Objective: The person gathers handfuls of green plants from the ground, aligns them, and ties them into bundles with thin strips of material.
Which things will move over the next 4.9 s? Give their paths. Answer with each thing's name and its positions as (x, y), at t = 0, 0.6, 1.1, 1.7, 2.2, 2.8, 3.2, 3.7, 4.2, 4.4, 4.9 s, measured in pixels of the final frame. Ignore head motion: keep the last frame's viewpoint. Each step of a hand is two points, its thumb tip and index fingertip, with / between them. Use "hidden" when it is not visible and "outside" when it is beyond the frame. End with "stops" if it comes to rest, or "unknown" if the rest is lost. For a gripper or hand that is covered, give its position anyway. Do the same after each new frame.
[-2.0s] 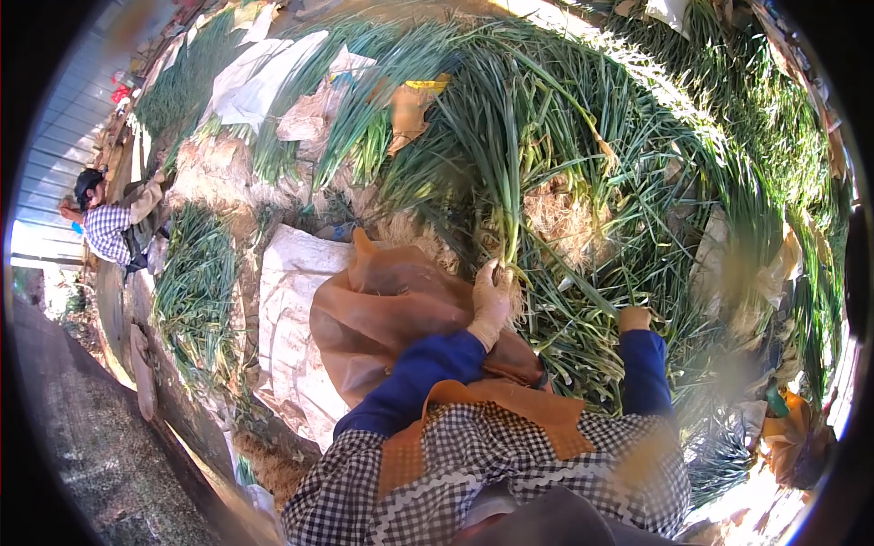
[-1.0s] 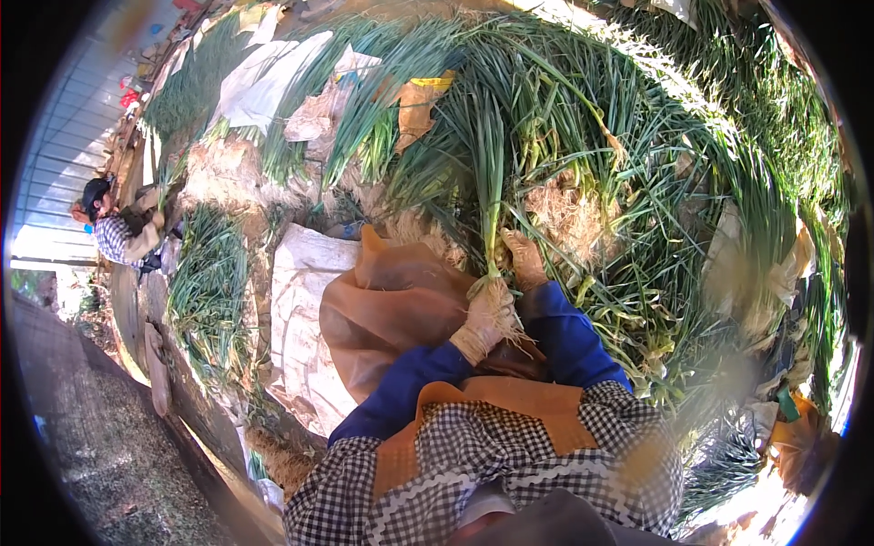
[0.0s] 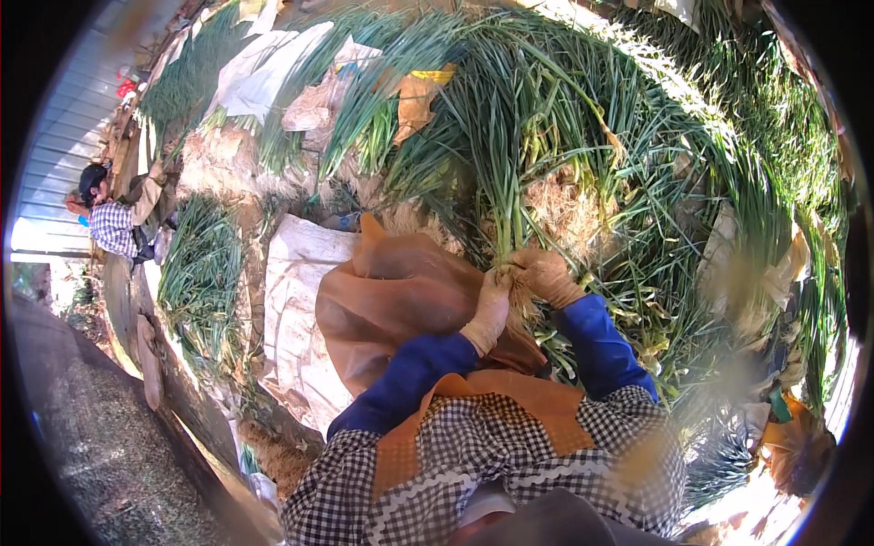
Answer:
bunch of green garlic stalks with roots: (504, 212) (503, 215) (476, 225) (370, 168) (455, 227) (498, 253) (501, 261) stops
left hand: (507, 273)/(509, 271) (511, 273)/(515, 268) (502, 266)/(508, 261) (438, 209)/(445, 190) (501, 274)/(504, 269) (544, 316)/(544, 312) (544, 317)/(546, 311) (538, 319)/(538, 316) (536, 318)/(538, 302) (536, 323)/(540, 302) (535, 316)/(532, 303)
right hand: (509, 272)/(509, 259) (517, 256)/(512, 260) (518, 231)/(526, 213) (613, 384)/(610, 378) (528, 270)/(527, 276) (555, 265)/(558, 264) (579, 315)/(586, 308) (577, 357)/(574, 366) (540, 311)/(544, 301) (562, 358)/(560, 361) (549, 302)/(548, 297)

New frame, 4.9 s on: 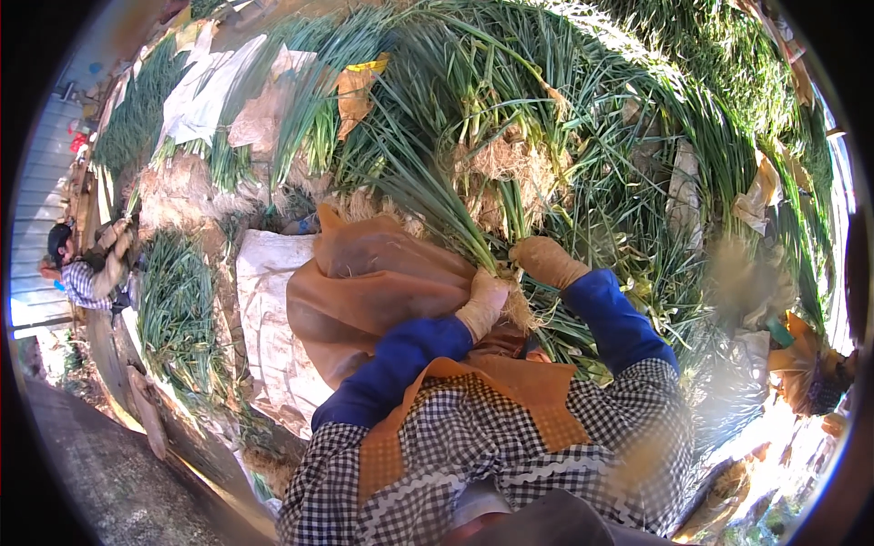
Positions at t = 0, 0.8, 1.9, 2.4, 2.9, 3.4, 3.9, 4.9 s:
bunch of green garlic stalks with roots: (462, 229) (462, 234) (465, 235) (469, 219) (468, 204) (475, 223) (474, 221) (284, 177)
left hand: (510, 281)/(505, 268) (514, 280)/(506, 265) (516, 279)/(509, 261) (516, 273)/(515, 261) (522, 282)/(525, 277) (530, 291)/(527, 279) (523, 276)/(525, 270) (302, 208)/(307, 190)
right hand: (522, 262)/(519, 258) (517, 272)/(516, 261) (542, 328)/(538, 332) (535, 260)/(529, 261) (495, 258)/(494, 241) (603, 291)/(605, 302) (543, 279)/(542, 284) (474, 154)/(480, 154)

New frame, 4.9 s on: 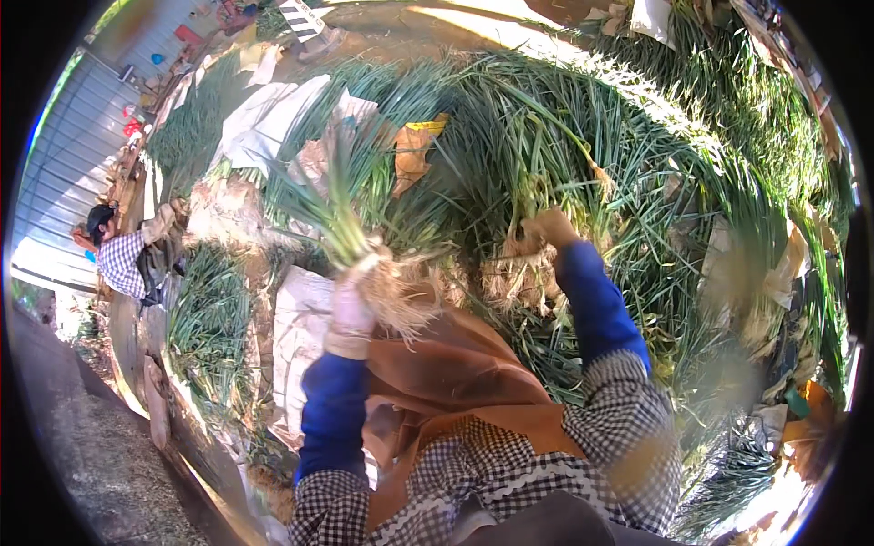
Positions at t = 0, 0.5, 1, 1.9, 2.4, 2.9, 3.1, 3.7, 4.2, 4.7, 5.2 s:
bunch of green garlic stalks with roots: (348, 235) (491, 283) (485, 284) (487, 286) (487, 285) (486, 285) (481, 289) (484, 289) (479, 280) (480, 273) (487, 278)
left hand: (362, 268)/(368, 250) (549, 334)/(549, 328) (526, 321)/(532, 318) (522, 322)/(532, 321) (519, 315)/(525, 311) (514, 312)/(520, 310) (512, 319)/(518, 316) (504, 316)/(511, 312) (484, 316)/(496, 326) (483, 314)/(499, 325) (493, 314)/(511, 318)
right hand: (526, 227)/(531, 228) (536, 292)/(541, 289) (604, 338)/(614, 332) (566, 340)/(561, 344) (528, 288)/(528, 279) (521, 288)/(518, 287) (521, 275)/(522, 279) (597, 313)/(600, 308) (557, 363)/(572, 370) (499, 286)/(496, 297) (533, 300)/(533, 286)

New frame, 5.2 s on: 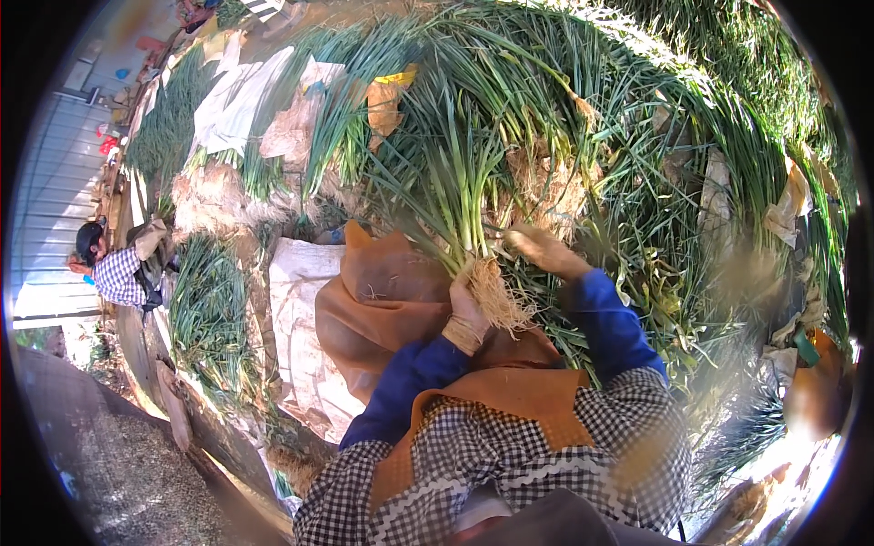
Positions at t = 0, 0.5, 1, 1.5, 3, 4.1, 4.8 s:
bunch of green garlic stalks with roots: (460, 222) (462, 223) (434, 237) (446, 241) (454, 249) (470, 245) (471, 256)
left hand: (472, 259)/(491, 261) (478, 258)/(489, 256) (485, 271)/(494, 257) (497, 277)/(503, 271) (510, 293)/(521, 286) stops
right hand: (513, 239)/(512, 227) (560, 265)/(563, 260) (526, 243)/(518, 243) (603, 261)/(600, 264) (526, 253)/(522, 260) (544, 224)/(541, 242) (604, 309)/(610, 305)

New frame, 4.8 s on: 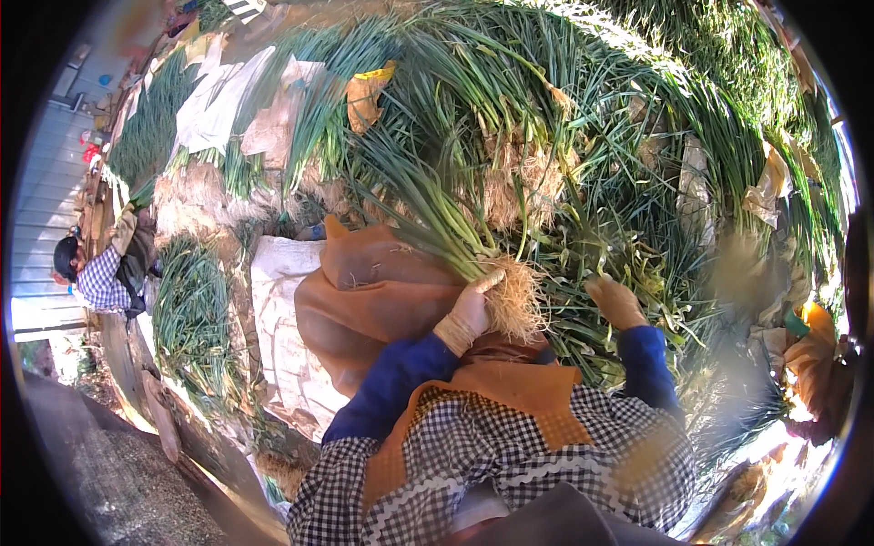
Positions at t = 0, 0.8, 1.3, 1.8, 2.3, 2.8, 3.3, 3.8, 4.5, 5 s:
bunch of green garlic stalks with roots: (453, 239) (438, 246) (260, 254) (272, 275) (281, 275) (282, 296) (254, 324) (246, 401) (341, 376) (334, 382)
left hand: (497, 275)/(510, 269) (449, 264)/(471, 256) (220, 313)/(246, 283) (233, 318)/(249, 293) (245, 319)/(258, 296) (256, 342)/(263, 323) (224, 381)/(223, 366) (280, 416)/(280, 400) (389, 392)/(387, 388) (376, 396)/(370, 394)
right hand: (588, 291)/(594, 288) (531, 237)/(518, 236) (433, 331)/(416, 332) (373, 341)/(354, 337) (353, 317)/(332, 289) (373, 272)/(364, 254) (461, 202)/(442, 210) (492, 197)/(486, 176) (505, 189)/(505, 181) (534, 222)/(528, 220)

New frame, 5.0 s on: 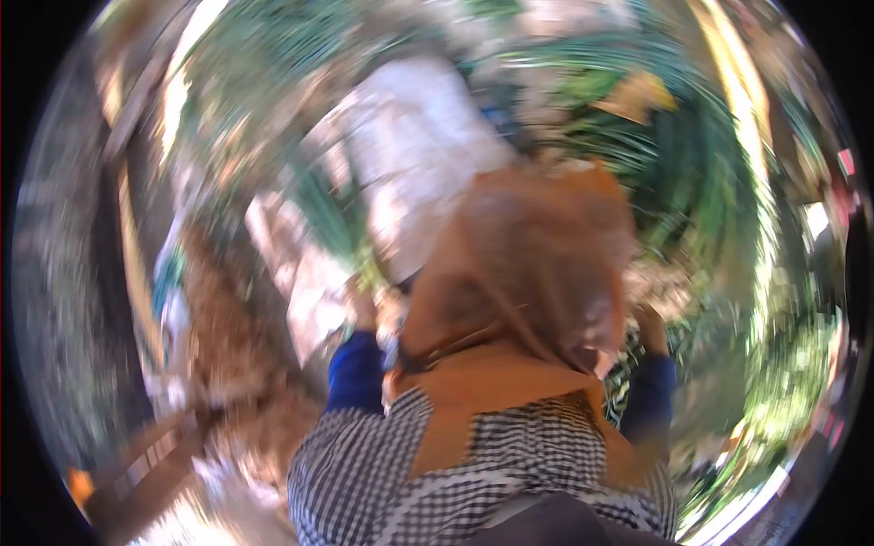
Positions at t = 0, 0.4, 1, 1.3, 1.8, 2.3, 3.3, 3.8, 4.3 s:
bunch of green garlic stalks with roots: hidden (696, 212) (652, 279) (648, 265) (639, 267) (649, 273) (647, 264) (648, 277) (647, 279)
left hand: (369, 281)/(363, 273) (446, 176)/(449, 163) (622, 330)/(621, 333) (607, 326)/(609, 319) (607, 319)/(609, 306) (620, 326)/(618, 319) (605, 314)/(607, 298) (617, 318)/(612, 314) (615, 318)/(607, 325)
right hand: (635, 316)/(631, 307) (677, 234)/(683, 242) (631, 321)/(619, 311) (646, 277)/(639, 290) (650, 368)/(643, 371) (645, 296)/(638, 294) (624, 315)/(619, 316) (662, 306)/(662, 303) (673, 314)/(674, 312)

